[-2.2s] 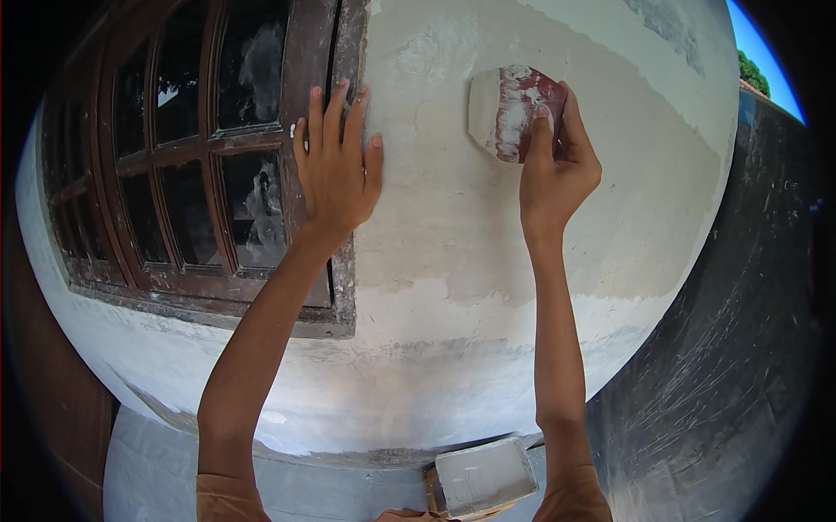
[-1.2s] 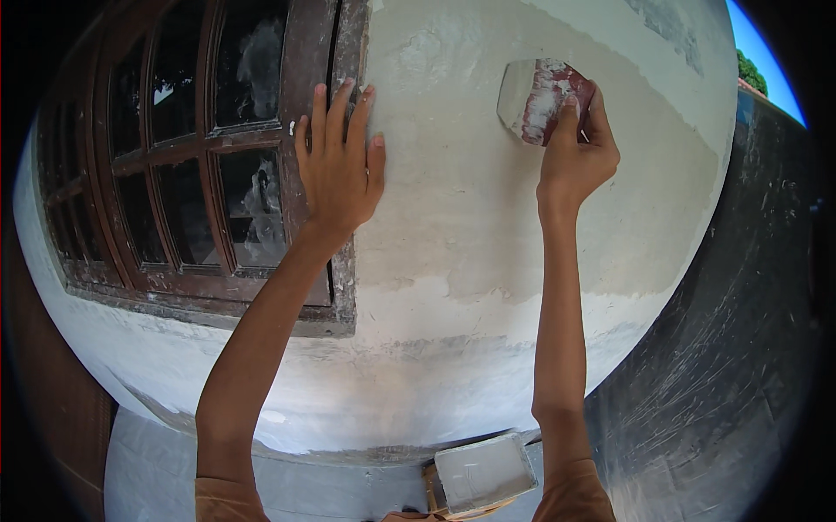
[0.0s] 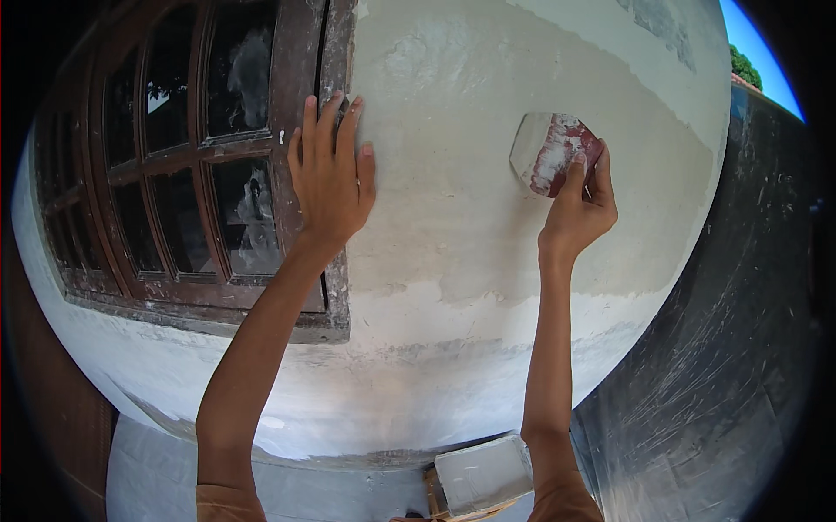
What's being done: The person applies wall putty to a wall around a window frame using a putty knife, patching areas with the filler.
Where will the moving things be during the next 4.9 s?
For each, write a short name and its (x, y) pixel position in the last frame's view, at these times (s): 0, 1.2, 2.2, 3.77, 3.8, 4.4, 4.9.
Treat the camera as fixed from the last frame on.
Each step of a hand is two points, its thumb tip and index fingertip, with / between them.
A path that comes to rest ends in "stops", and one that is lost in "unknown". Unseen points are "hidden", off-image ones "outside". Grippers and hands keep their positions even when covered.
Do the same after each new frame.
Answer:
red putty scraper: (555, 154) (517, 89) (446, 90) (550, 146) (527, 141) (430, 119) (448, 74)
right hand: (567, 151)/(587, 132) (528, 84)/(545, 60) (479, 87)/(492, 61) (566, 147)/(581, 130) (557, 142)/(572, 124) (476, 111)/(484, 80) (470, 66)/(462, 31)

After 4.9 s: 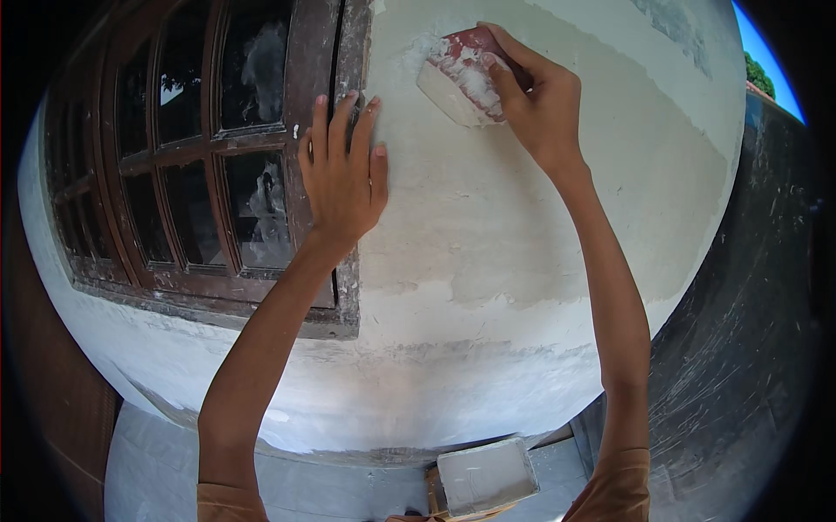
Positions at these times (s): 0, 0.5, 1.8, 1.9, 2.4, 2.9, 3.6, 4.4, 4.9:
red putty scraper: (470, 76) (485, 76) (474, 134) (510, 139) (579, 160) (575, 153) (472, 101) (471, 95) (518, 132)
right hand: (492, 69)/(485, 34) (512, 69)/(508, 32) (511, 132)/(527, 107) (536, 139)/(553, 118) (600, 163)/(615, 150) (602, 160)/(618, 144) (498, 95)/(495, 59) (503, 87)/(510, 57) (548, 134)/(559, 111)

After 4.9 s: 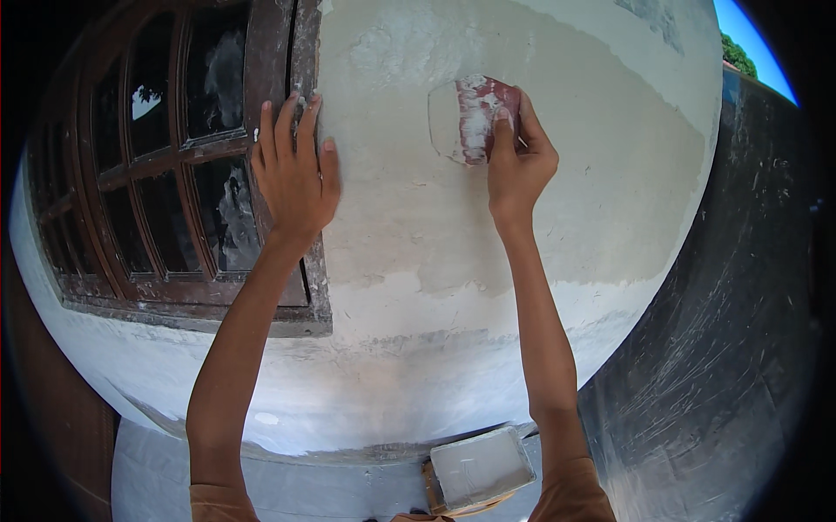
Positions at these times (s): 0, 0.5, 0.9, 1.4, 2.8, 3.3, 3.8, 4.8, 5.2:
red putty scraper: (473, 120) (454, 131) (494, 120) (572, 120) (527, 451) (506, 477) (501, 484) (505, 484) (509, 481)
left hand: (325, 142)/(316, 100) (323, 143)/(316, 102) (323, 145)/(317, 103) (325, 146)/(319, 106) (460, 484)/(450, 473) (450, 511)/(431, 516) (458, 509)/(456, 511) stops
right hand: (503, 118)/(514, 96) (484, 131)/(498, 107) (524, 118)/(537, 96) (591, 121)/(602, 108) (537, 444)/(537, 436) (510, 475)/(505, 471) (508, 481)/(500, 481) (508, 480)/(501, 478) (510, 473)/(502, 468)

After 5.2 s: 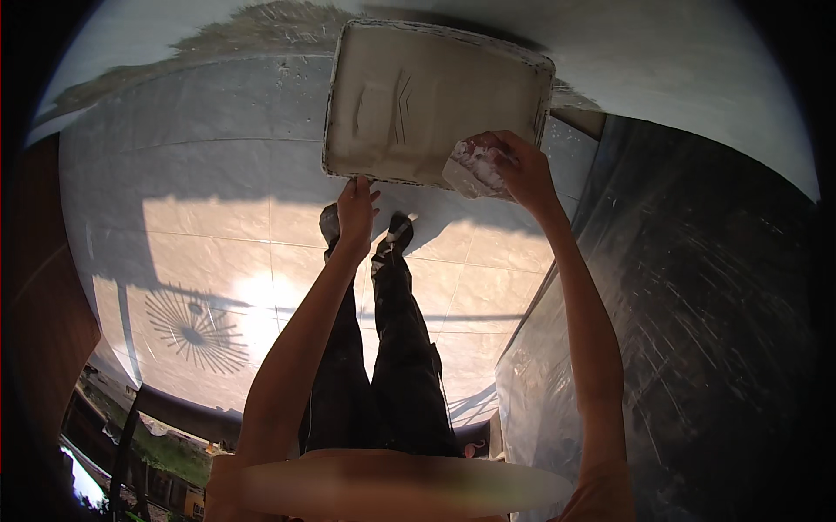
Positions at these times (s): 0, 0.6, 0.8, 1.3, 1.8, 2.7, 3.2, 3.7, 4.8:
red putty scraper: (478, 168) (562, 107) (659, 77) hidden hidden hidden hidden hidden hidden
left hand: (362, 175)/(369, 177) (294, 92)/(280, 91) outside unknown
right hand: (490, 154)/(482, 134) (597, 109)/(586, 89) (709, 101)/(684, 71) unknown

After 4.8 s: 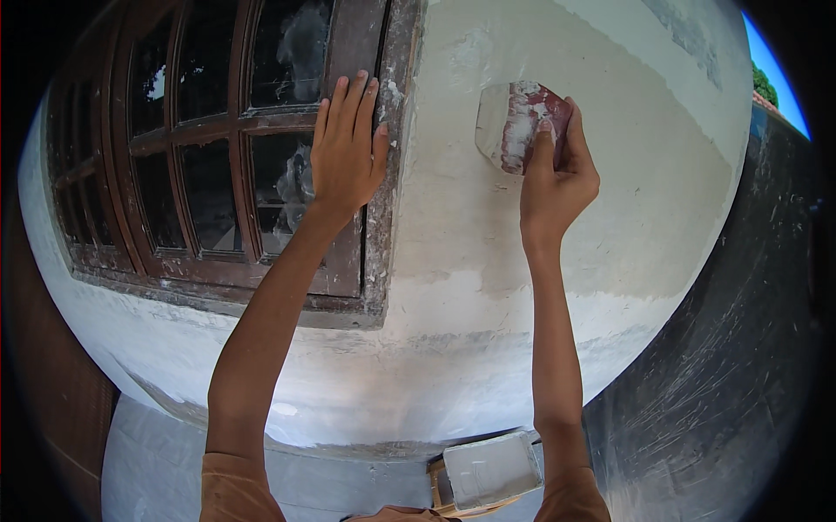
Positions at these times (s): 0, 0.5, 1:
red putty scraper: (521, 127) (465, 115) (538, 123)
right hand: (544, 127)/(568, 100) (494, 110)/(509, 74) (560, 123)/(583, 101)

